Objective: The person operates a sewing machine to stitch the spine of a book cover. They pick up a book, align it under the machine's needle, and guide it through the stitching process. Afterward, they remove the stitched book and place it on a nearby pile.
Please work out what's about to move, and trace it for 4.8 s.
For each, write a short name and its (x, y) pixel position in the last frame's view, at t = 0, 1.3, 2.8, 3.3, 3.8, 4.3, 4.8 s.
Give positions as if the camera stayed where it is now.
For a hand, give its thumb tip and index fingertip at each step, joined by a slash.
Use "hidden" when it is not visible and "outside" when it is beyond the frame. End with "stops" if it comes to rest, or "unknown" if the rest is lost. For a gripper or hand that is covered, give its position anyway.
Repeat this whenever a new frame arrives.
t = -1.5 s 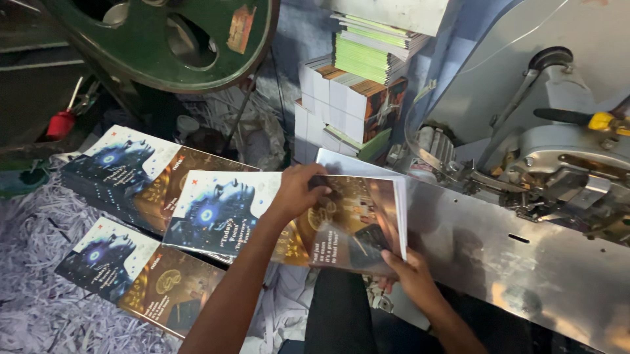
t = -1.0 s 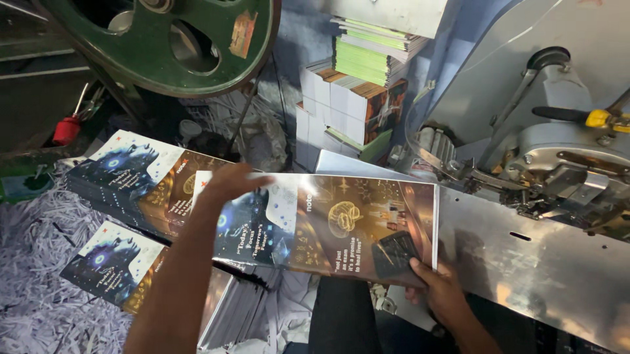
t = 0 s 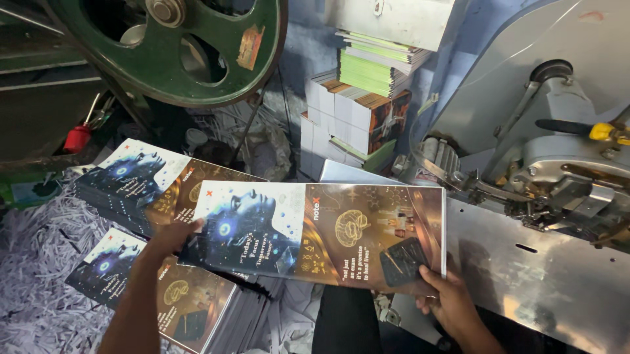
blue and brown noteX book: (305, 234) (280, 214) (302, 188) (339, 210) (364, 221) (385, 227) (396, 232)
left hand: (202, 221)/(193, 238) (139, 169)/(131, 153) (200, 116)/(197, 101) (249, 144)/(248, 133) (280, 154)/(281, 143) (294, 161)/(292, 152) (302, 164)/(303, 152)
right hand: (425, 271)/(420, 271) (431, 254)/(430, 258) (429, 216)/(422, 210) (466, 225)/(472, 241) (501, 232)/(508, 252) (528, 239)/(534, 261) (543, 244)/(551, 265)

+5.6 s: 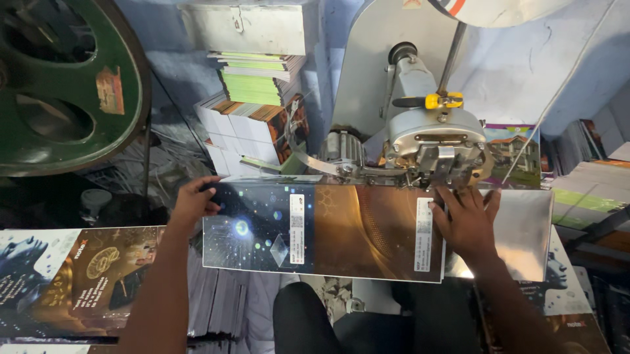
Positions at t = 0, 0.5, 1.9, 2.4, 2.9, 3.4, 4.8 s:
blue and brown noteX book: (317, 229) (320, 231) (359, 233) (383, 235) (395, 235) (398, 234) (446, 238)
left hand: (213, 191)/(218, 180) (216, 192)/(220, 180) (251, 197)/(252, 181) (273, 196)/(273, 180) (282, 199)/(282, 181) (285, 201)/(264, 180) (327, 212)/(324, 199)
right hand: (433, 209)/(441, 186) (436, 213)/(444, 189) (471, 209)/(483, 190) (435, 207)/(439, 189) (448, 207)/(456, 190) (451, 204)/(460, 192) (450, 205)/(461, 187)

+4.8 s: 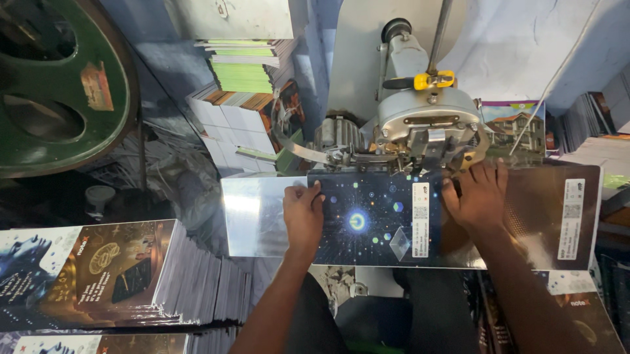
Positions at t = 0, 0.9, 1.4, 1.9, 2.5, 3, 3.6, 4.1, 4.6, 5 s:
blue and brown noteX book: (443, 218) (477, 218) (490, 219) (494, 219) (518, 221) (542, 220) (547, 220) (552, 221) (548, 220) (559, 223)
left hand: (322, 197)/(318, 184) (353, 203)/(352, 186) (364, 203)/(363, 184) (364, 203)/(364, 184) (381, 209)/(383, 186) (398, 217)/(399, 189) (399, 217)/(399, 189) (400, 217)/(399, 189) (399, 218)/(399, 189) (402, 223)/(401, 188)
right hand: (447, 185)/(459, 165) (440, 184)/(453, 170) (451, 184)/(465, 170) (453, 183)/(466, 171) (422, 185)/(430, 171) (441, 185)/(453, 178) (443, 185)/(453, 177) (464, 198)/(471, 169) (523, 213)/(507, 162) (543, 212)/(531, 166)

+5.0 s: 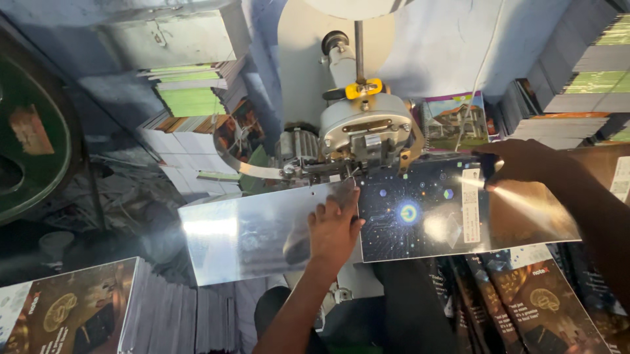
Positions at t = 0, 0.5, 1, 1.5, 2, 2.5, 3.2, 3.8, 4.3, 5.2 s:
blue and brown noteX book: (494, 201) (538, 206) (607, 235) outside (579, 254) (465, 288) stops
left hand: (363, 222)/(357, 189) (362, 225)/(360, 192) (362, 229)/(352, 195) (366, 228)/(352, 192) (369, 230)/(354, 192) (368, 231)/(354, 192) (363, 230)/(357, 193) (305, 236)/(295, 206) (202, 265)/(183, 245) (154, 332)/(121, 314)
right hand: (489, 190)/(473, 149) (532, 188)/(533, 170) (598, 232)/(613, 226) outside (532, 271)/(519, 243) (505, 244)/(511, 211) (422, 210)/(416, 182) (339, 223)/(328, 201) (328, 227)/(321, 202) (325, 225)/(317, 199)

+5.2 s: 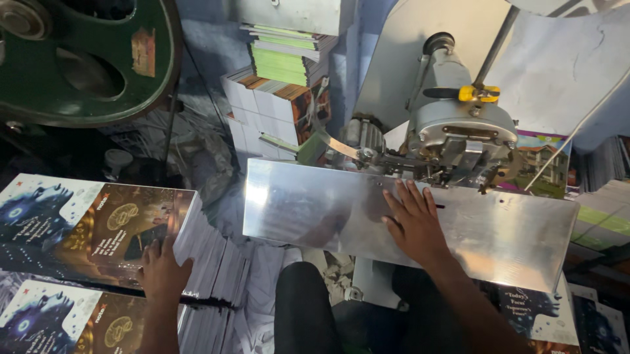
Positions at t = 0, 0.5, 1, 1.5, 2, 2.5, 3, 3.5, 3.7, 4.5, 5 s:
blue and brown noteX book: (81, 229) (83, 226) (92, 229) (83, 237) (103, 241) (122, 248) (162, 242) (203, 235) (204, 235) (205, 230) (208, 227)
left hand: (192, 263)/(170, 237) (174, 261)/(176, 240) (185, 270)/(186, 253) (176, 266)/(173, 255) (197, 275)/(193, 261) (223, 291)/(218, 276) (213, 230)/(207, 218) (247, 201)/(248, 186) (248, 204)/(246, 187) (246, 196)/(240, 185) (243, 192)/(238, 186)
right hand: (385, 219)/(386, 192) (385, 219)/(388, 191) (349, 223)/(345, 206) (266, 237)/(262, 223) (227, 234)/(220, 252) (234, 242)/(234, 241) (276, 229)/(272, 216) (309, 217)/(303, 194) (309, 215)/(304, 196) (313, 211)/(312, 185) (322, 237)/(319, 230)

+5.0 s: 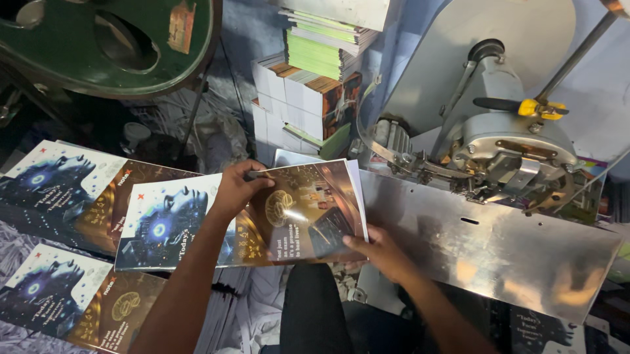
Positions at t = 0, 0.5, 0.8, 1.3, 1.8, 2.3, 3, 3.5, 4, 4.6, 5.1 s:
blue and brown noteX book: (240, 218) (250, 224) (270, 226) (299, 229) (306, 230) (301, 220) (292, 213) (284, 209) (256, 226) (209, 193) (228, 161)
left hand: (271, 184)/(266, 177) (286, 190)/(282, 179) (274, 188)/(267, 178) (239, 178)/(222, 178) (204, 194)/(194, 187) (159, 216)/(176, 217) (147, 180)/(136, 153) (118, 165)/(108, 141) (90, 158)/(80, 136) (27, 129)/(17, 112) (70, 86)/(55, 68)
right hand: (348, 240)/(344, 232) (364, 242)/(356, 237) (394, 248)/(387, 252) (435, 261)/(426, 261) (442, 264)/(434, 266) (440, 255)/(433, 256) (470, 239)/(435, 247) (463, 261)/(462, 280) (440, 276)/(433, 266) (381, 251)/(368, 248) (377, 200)/(364, 194)

